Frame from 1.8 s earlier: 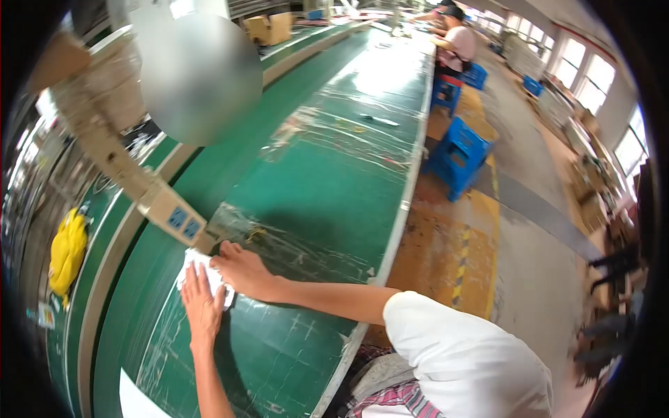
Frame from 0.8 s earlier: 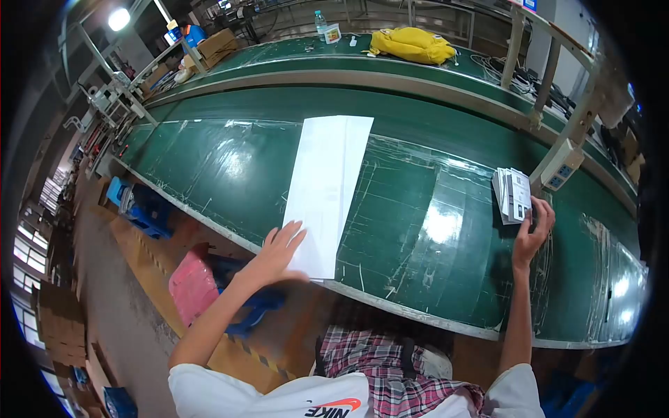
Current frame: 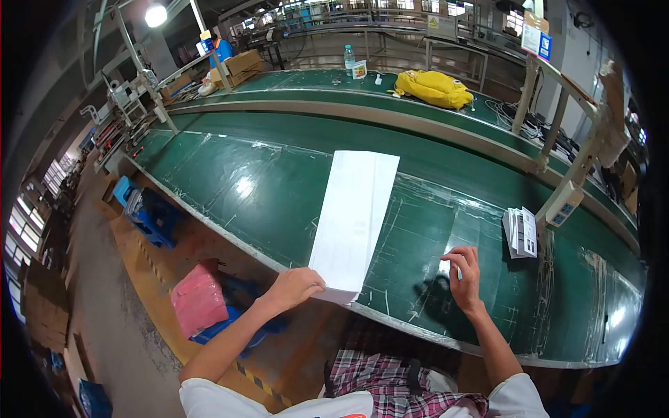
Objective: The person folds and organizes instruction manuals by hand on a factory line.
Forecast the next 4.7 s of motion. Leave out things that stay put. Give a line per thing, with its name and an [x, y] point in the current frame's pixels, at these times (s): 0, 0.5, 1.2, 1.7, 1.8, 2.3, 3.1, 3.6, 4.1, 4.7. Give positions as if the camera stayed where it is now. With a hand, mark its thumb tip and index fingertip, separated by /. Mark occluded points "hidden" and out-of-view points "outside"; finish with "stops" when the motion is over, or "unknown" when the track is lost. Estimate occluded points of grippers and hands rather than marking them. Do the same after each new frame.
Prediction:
white printed instruction sheet: [352, 222] [349, 222] [428, 290] [434, 272] stops
left hand: [323, 290]/[319, 286] [325, 279]/[324, 277] [417, 300]/[422, 279] [410, 303]/[410, 287] [410, 304]/[410, 287] [410, 304]/[410, 288] [422, 267]/[413, 240] [424, 274]/[408, 244] stops
right hand: [454, 266]/[445, 259] [383, 282]/[379, 263] [461, 298]/[458, 293] [442, 255]/[445, 229] [440, 255]/[440, 232] [438, 255]/[434, 244] [439, 255]/[433, 245] [438, 253]/[434, 244] [439, 254]/[434, 244] [438, 255]/[438, 240]

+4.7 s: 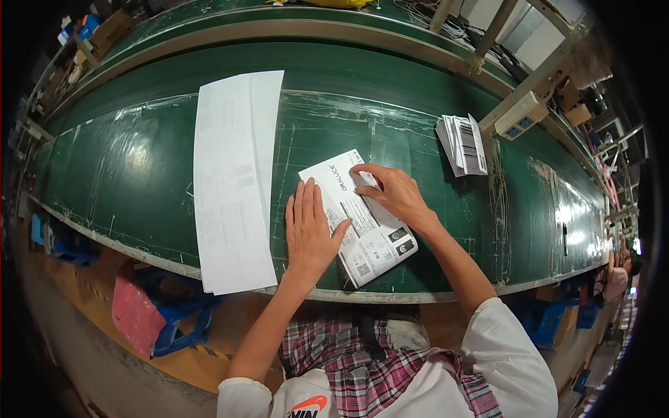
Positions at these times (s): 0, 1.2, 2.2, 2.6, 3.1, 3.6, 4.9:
white printed instruction sheet: [358, 218] [361, 219] [362, 220] [356, 220] [361, 221] [362, 227] [378, 232]
left hand: [346, 222]/[316, 186] [358, 280]/[380, 271] [354, 291]/[382, 275] [351, 292]/[380, 278] [348, 301]/[371, 283] [345, 302]/[372, 284] [342, 266]/[333, 263]
right hand: [360, 192]/[356, 171] [359, 192]/[357, 171] [367, 198]/[368, 175] [373, 238]/[371, 220] [386, 307]/[383, 270] [401, 302]/[402, 266] [410, 271]/[403, 266]

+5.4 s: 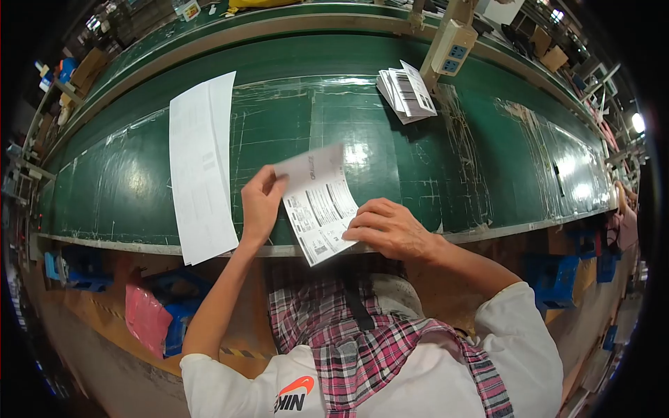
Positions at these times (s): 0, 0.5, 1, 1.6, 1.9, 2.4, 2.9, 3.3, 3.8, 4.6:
white printed instruction sheet: [319, 206] [332, 219] [342, 230] [343, 233] [342, 233] [339, 233] stops
left hand: [285, 179]/[288, 172] [297, 226]/[307, 217] [295, 229]/[309, 220] [294, 233]/[309, 225] [293, 238]/[308, 230] [292, 244]/[309, 234] [314, 243]/[315, 223] [313, 241]/[315, 223] [313, 241]/[315, 223] [313, 247]/[315, 224]
right hand: [363, 240]/[349, 235] [364, 240]/[351, 235] [367, 218]/[364, 190] [346, 205]/[336, 187] [349, 205]/[335, 186] [343, 205]/[337, 188] [340, 196]/[337, 181] [340, 201]/[324, 191] [347, 194]/[331, 178] [359, 226]/[340, 205]

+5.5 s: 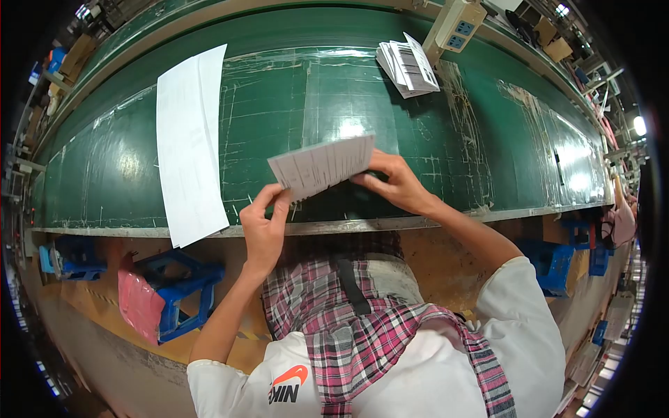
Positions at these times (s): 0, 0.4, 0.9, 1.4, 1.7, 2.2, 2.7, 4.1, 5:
white printed instruction sheet: [322, 168] [317, 168] [332, 205] [345, 230] [324, 211] [329, 220] [336, 229] [338, 221] [413, 66]
left hand: [291, 195]/[288, 192] [293, 186]/[294, 186] [282, 203]/[298, 194] [336, 221]/[333, 199] [314, 207]/[313, 195] [317, 219]/[316, 207] [329, 225]/[326, 220] [305, 206]/[303, 211] [342, 119]/[347, 117]
right hand: [357, 185]/[345, 171] [346, 168]/[334, 161] [354, 177]/[340, 178] [344, 193]/[324, 197] [358, 184]/[341, 159] [353, 186]/[342, 173] [330, 207]/[322, 185] [335, 198]/[336, 187] [440, 70]/[437, 65]

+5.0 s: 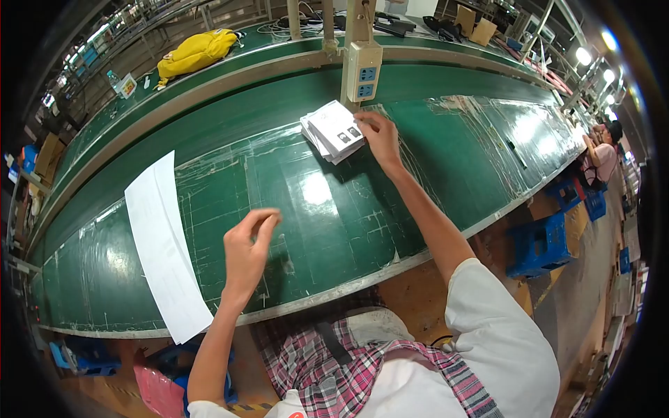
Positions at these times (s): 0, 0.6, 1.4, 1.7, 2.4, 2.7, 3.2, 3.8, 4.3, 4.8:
white printed instruction sheet: [162, 249] [162, 249] [167, 254] [167, 251] [167, 252] [168, 252] [179, 259] [308, 245] [296, 244] [295, 245]
left hand: [271, 218]/[276, 213] [336, 156]/[329, 139] [195, 343]/[179, 322] [181, 334]/[178, 327] [182, 332]/[179, 330] [177, 327]/[178, 329] [160, 308]/[167, 298] [294, 267]/[290, 246] [267, 281]/[253, 263] [267, 285]/[249, 264]
right hand: [359, 124]/[356, 119] [351, 138]/[350, 132] [338, 127]/[327, 114] [300, 158]/[285, 152] [233, 272]/[218, 273] [206, 317]/[190, 296] [212, 296]/[204, 290] [299, 225]/[289, 197] [273, 222]/[257, 206] [271, 220]/[260, 214]

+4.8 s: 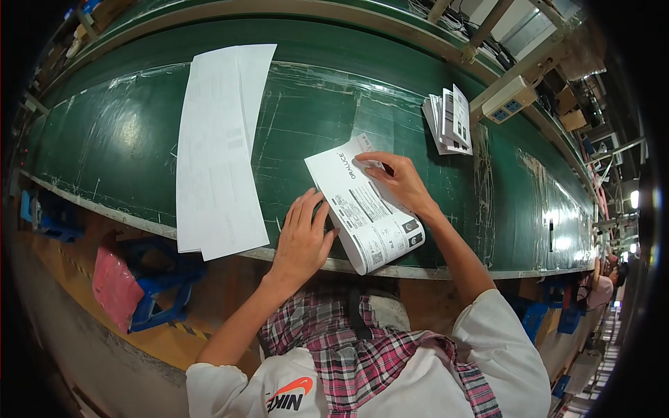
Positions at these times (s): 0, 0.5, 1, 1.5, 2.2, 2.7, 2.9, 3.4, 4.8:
right hand: [370, 171]/[360, 158] [366, 170]/[358, 158] [366, 170]/[357, 158] [365, 172]/[356, 160] [367, 172]/[357, 159] [366, 169]/[356, 158] [366, 170]/[357, 159] [365, 171]/[356, 159] [378, 256]/[374, 244]

